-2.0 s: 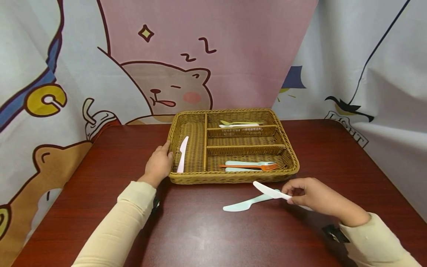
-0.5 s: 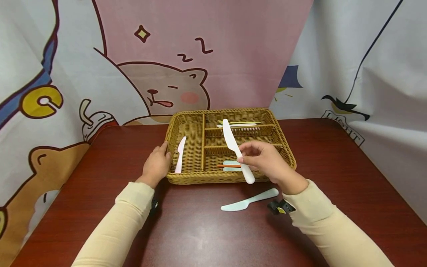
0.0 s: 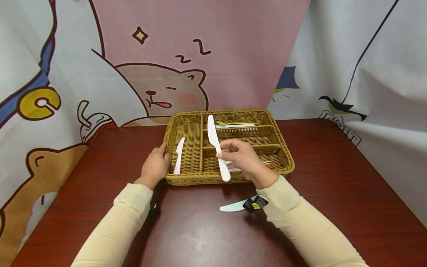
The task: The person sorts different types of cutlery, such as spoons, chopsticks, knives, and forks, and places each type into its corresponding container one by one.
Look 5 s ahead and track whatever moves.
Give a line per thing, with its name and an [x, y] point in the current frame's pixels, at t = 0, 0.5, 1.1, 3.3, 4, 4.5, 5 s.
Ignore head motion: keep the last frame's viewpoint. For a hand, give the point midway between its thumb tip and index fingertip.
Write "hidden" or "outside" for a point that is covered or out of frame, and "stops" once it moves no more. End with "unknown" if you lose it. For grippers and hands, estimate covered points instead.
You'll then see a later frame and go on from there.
white plastic knife: [218, 149] [206, 148] [192, 146] [178, 150] [177, 153] [175, 156] [175, 156]
right hand: [222, 152] [209, 149] [194, 146] [181, 150] [181, 153] [182, 157] [180, 153]

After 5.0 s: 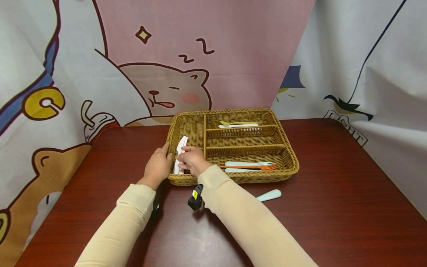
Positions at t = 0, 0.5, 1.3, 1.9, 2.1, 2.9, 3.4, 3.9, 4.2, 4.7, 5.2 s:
mint green plastic knife: [264, 197] [264, 197] [264, 197] [264, 197] [264, 197] [264, 197] [264, 197] [264, 197] [264, 197] [247, 203] [249, 201]
right hand: [183, 153] [181, 150] [186, 148] [199, 154] [204, 157] [226, 180] [239, 193] [248, 198] [252, 199] [255, 201] [258, 203]

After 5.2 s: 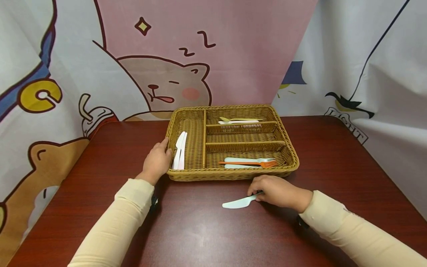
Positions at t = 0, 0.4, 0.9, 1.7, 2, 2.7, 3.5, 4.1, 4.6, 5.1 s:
mint green plastic knife: [252, 198] [252, 199] [254, 201] [239, 189] [230, 183] [218, 157] [204, 143] [190, 142] [184, 143] [181, 143]
right hand: [258, 200] [258, 200] [260, 203] [242, 191] [235, 186] [222, 159] [207, 142] [194, 140] [188, 140] [186, 140]

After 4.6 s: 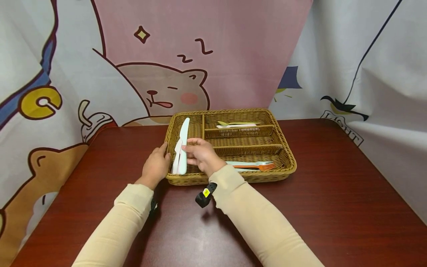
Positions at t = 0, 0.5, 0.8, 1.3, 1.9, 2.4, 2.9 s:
mint green plastic knife: [183, 147] [180, 147] [179, 147] [179, 149] [178, 151] [178, 155] [177, 156]
right hand: [187, 144] [185, 144] [184, 145] [183, 147] [183, 152] [183, 155] [182, 150]

